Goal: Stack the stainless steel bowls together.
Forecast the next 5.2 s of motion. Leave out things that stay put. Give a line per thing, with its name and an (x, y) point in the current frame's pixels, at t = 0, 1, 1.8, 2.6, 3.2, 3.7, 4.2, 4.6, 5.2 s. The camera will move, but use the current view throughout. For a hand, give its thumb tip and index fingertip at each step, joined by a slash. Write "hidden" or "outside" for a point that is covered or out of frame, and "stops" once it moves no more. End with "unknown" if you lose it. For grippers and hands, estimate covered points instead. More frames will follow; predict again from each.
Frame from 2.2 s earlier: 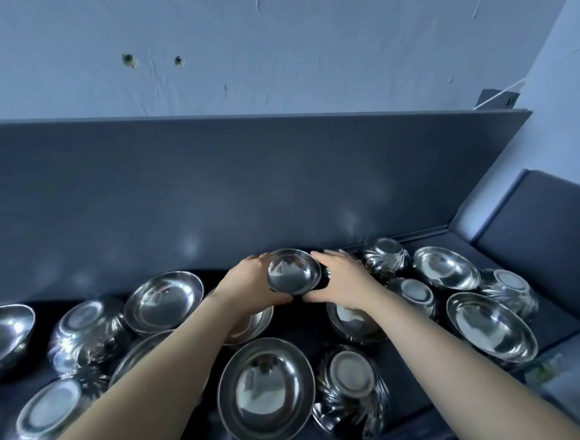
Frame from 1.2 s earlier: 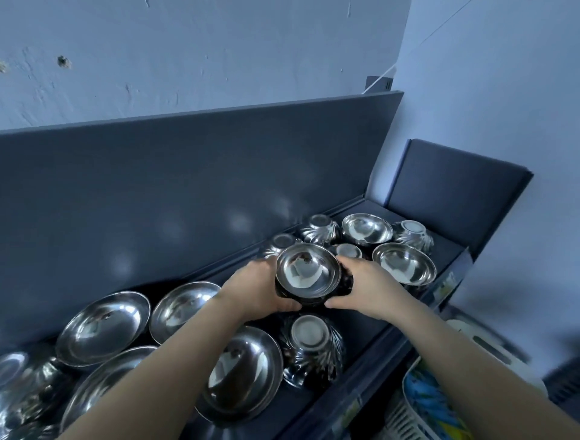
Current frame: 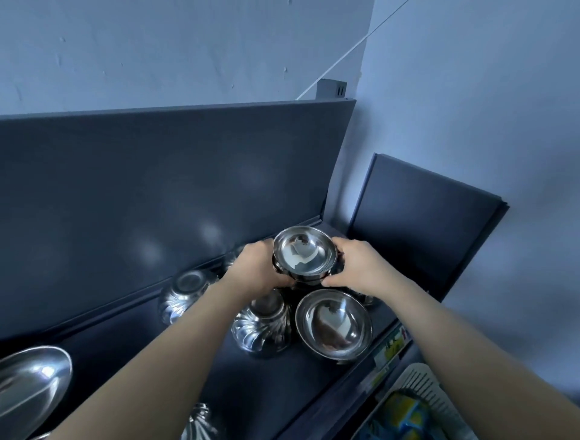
stainless steel bowl: (304, 251) (338, 282) (312, 261) (305, 222) stops
stainless steel bowl: (306, 271) (337, 311) (311, 283) (306, 240) (305, 240) hidden hidden hidden hidden
stainless steel bowl: (308, 279) (336, 322) (312, 293) (305, 248) (305, 249) hidden hidden hidden hidden
stainless steel bowl: (333, 324) (333, 324) (311, 302) (306, 258) (304, 258) hidden hidden hidden hidden
fluted stainless steel bowl: (262, 322) (262, 322) (262, 322) (262, 322) (262, 322) (264, 323) (254, 306) (250, 298) (317, 285)
fluted stainless steel bowl: (364, 296) (364, 296) (364, 296) (364, 296) (364, 296) (343, 284) (340, 288) (323, 295) (321, 308)
left hand: (294, 282)/(288, 256) (317, 326)/(310, 284) (296, 305)/(282, 264) (294, 255)/(276, 217) (293, 335)/(274, 279) (276, 353)/(275, 272) (277, 343)/(254, 269) (271, 331)/(222, 282) (338, 325)/(304, 272)
right hand: (322, 284)/(322, 257) (357, 333)/(350, 273) (325, 307)/(334, 263) (323, 256)/(327, 225) (348, 310)/(342, 251) (340, 312)/(331, 251) (328, 313)/(338, 259) (321, 324)/(335, 275) (329, 334)/(337, 271)

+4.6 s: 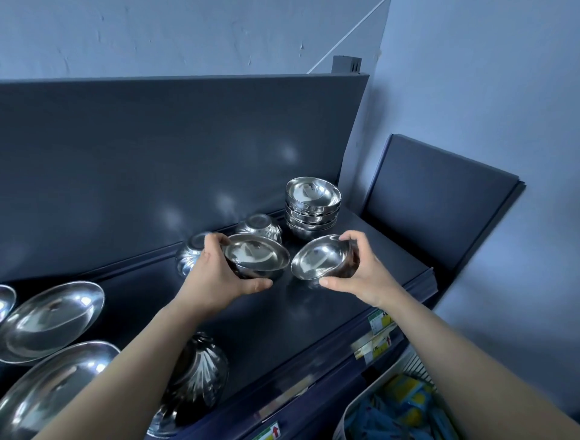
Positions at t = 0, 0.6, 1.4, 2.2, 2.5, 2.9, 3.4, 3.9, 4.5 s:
fluted stainless steel bowl: (256, 256) (318, 250) (318, 259) (318, 259) (318, 259) (318, 259) (318, 259) hidden hidden
fluted stainless steel bowl: (324, 259) (322, 273) (318, 275) (318, 275) (318, 275) (318, 275) (318, 275) hidden hidden
fluted stainless steel bowl: (194, 253) (194, 253) (194, 253) (207, 260) (191, 235) (229, 215) (261, 204) (322, 237) (333, 232)
fluted stainless steel bowl: (259, 228) (259, 228) (259, 228) (246, 234) (242, 208) (314, 197) (320, 239) (323, 262) hidden
left hand: (272, 285)/(231, 240) (334, 284)/(307, 236) (231, 246)/(217, 208) (211, 281)/(210, 219) (197, 264)/(180, 190) (247, 249)/(218, 177) (285, 236)/(235, 183) (338, 274)/(301, 219) (211, 298)/(187, 230)
right hand: (319, 283)/(337, 241) (327, 294)/(341, 241) (268, 245)/(264, 194) (253, 257)/(234, 209) (240, 235)/(238, 173) (298, 224)/(322, 154) (331, 268)/(342, 234) (348, 268)/(353, 218) (253, 295)/(257, 216)

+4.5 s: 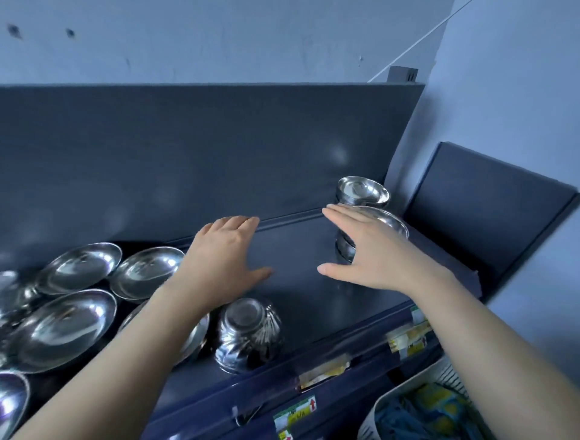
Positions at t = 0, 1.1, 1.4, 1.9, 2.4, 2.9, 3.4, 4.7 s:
fluted stainless steel bowl: (246, 332) (243, 295) (275, 258) (265, 236) (239, 255) (226, 255) stops
stainless steel bowl: (186, 334) (197, 312) (232, 289) (259, 267) (251, 280) stops
stainless steel bowl: (147, 272) (147, 272) (147, 272) (147, 272) (147, 272) (147, 272) (151, 245) (247, 266)
stainless steel bowl: (80, 268) (80, 268) (80, 268) (80, 268) (80, 268) (80, 268) (86, 265) (251, 236)
left hand: (280, 265)/(262, 208) (180, 370)/(164, 296) (224, 334)/(206, 271) (260, 297)/(237, 252) (227, 289)/(202, 234) (98, 280)/(64, 241) (101, 283)/(74, 258) (271, 258)/(237, 207)
right hand: (315, 266)/(321, 202) (236, 327)/(237, 246) (258, 281)/(276, 221) (266, 259)/(289, 221) (253, 284)/(265, 244) (154, 302)/(163, 226) (150, 281)/(166, 207) (275, 268)/(293, 195)

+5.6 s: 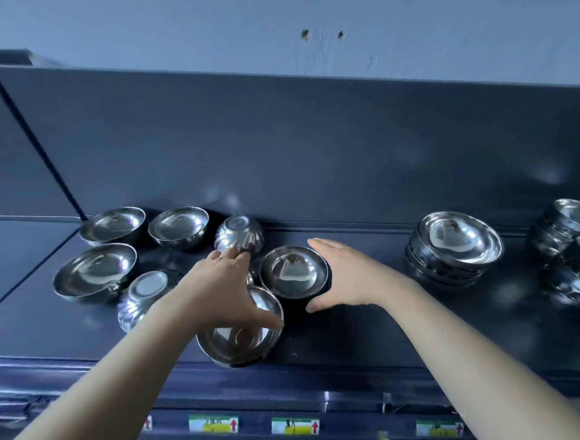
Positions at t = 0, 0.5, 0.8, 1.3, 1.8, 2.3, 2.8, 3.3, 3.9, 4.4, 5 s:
stainless steel bowl: (294, 272) (315, 262) (348, 262) (392, 301) (447, 337) (475, 309) hidden hidden hidden hidden hidden
stainless steel bowl: (240, 328) (259, 319) (294, 273) (379, 264) (439, 306) (466, 280) (460, 279) stops
fluted stainless steel bowl: (224, 277) (224, 277) (224, 277) (224, 277) (224, 277) (224, 277) (224, 277) (232, 283) (201, 237) (220, 210) (360, 230)
fluted stainless steel bowl: (238, 234) (238, 234) (238, 234) (238, 234) (238, 234) (238, 234) (238, 234) (238, 234) (246, 238) (276, 224) (489, 243)
left hand: (288, 327)/(256, 257) (277, 359)/(254, 276) (312, 308)/(279, 230) (397, 300)/(361, 221) (447, 343)/(422, 284) (487, 313)/(461, 269) (327, 294)/(298, 250) (242, 306)/(228, 259) (202, 265)/(197, 199) (234, 242)/(215, 181) (375, 266)/(354, 194)
right hand: (303, 311)/(308, 233) (310, 292)/(326, 227) (342, 293)/(357, 229) (385, 335)/(386, 272) (436, 365)/(447, 277) (470, 331)/(474, 264) (367, 279)/(367, 220) (259, 250)/(254, 210) (251, 257)/(231, 215) (274, 249)/(271, 187) (461, 269)/(505, 211)

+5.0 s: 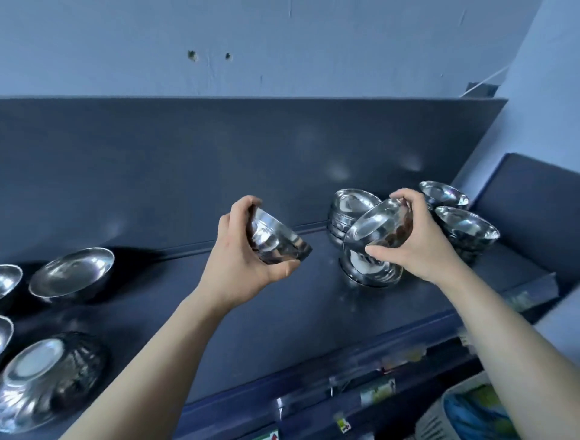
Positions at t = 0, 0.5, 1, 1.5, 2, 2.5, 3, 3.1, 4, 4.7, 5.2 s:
fluted stainless steel bowl: (276, 238) (348, 227) (367, 244) (386, 244) stops
fluted stainless steel bowl: (379, 227) (384, 252) (384, 264) hidden hidden hidden hidden hidden hidden hidden hidden
fluted stainless steel bowl: (47, 379) (47, 379) (47, 379) (47, 379) (47, 379) (49, 349) (8, 278) (27, 271) (239, 232) (290, 250) (290, 250)
stainless steel bowl: (72, 274) (72, 274) (72, 274) (72, 274) (72, 274) (72, 274) (113, 261) (130, 259) (288, 256) (281, 265) (281, 265)
left hand: (297, 267)/(266, 205) (374, 251)/(336, 216) (388, 271)/(351, 216) (245, 266)/(225, 241) (81, 397)/(66, 322) (59, 383)/(53, 293) (26, 312)/outside (53, 302)/outside (249, 259)/(215, 216) (278, 256)/(266, 219) (131, 265)/(116, 244)
right hand: (365, 252)/(385, 199) (388, 278)/(399, 243) (394, 269)/(400, 211) (290, 255)/(281, 211) (113, 293)/(109, 248) (82, 300)/(105, 251) (93, 294)/(106, 256) (112, 290)/(121, 249) (277, 281)/(310, 239) (290, 266)/(310, 213) (165, 267)/(180, 236)

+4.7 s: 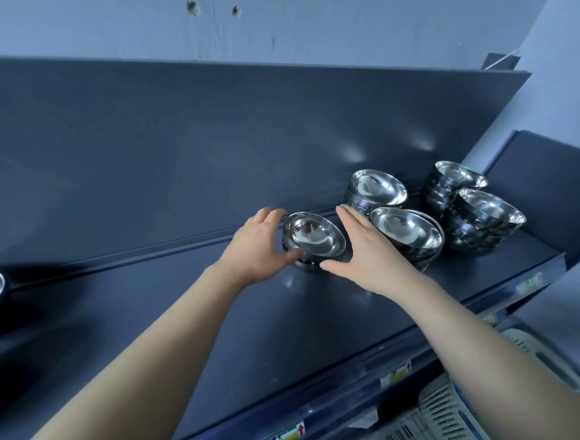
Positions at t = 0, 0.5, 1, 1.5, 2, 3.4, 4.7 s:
stainless steel bowl: outside outside outside outside outside (296, 204) (314, 220)
stainless steel bowl: outside outside outside outside (40, 265) (325, 229) (315, 245)
left hand: (304, 249)/(286, 208) (143, 270)/(120, 245) outside outside outside (318, 230)/(275, 187) (304, 272)/(282, 198)
right hand: (319, 260)/(337, 200) (183, 269)/(194, 231) outside outside outside/(55, 222) (329, 250)/(343, 192) (319, 272)/(344, 208)

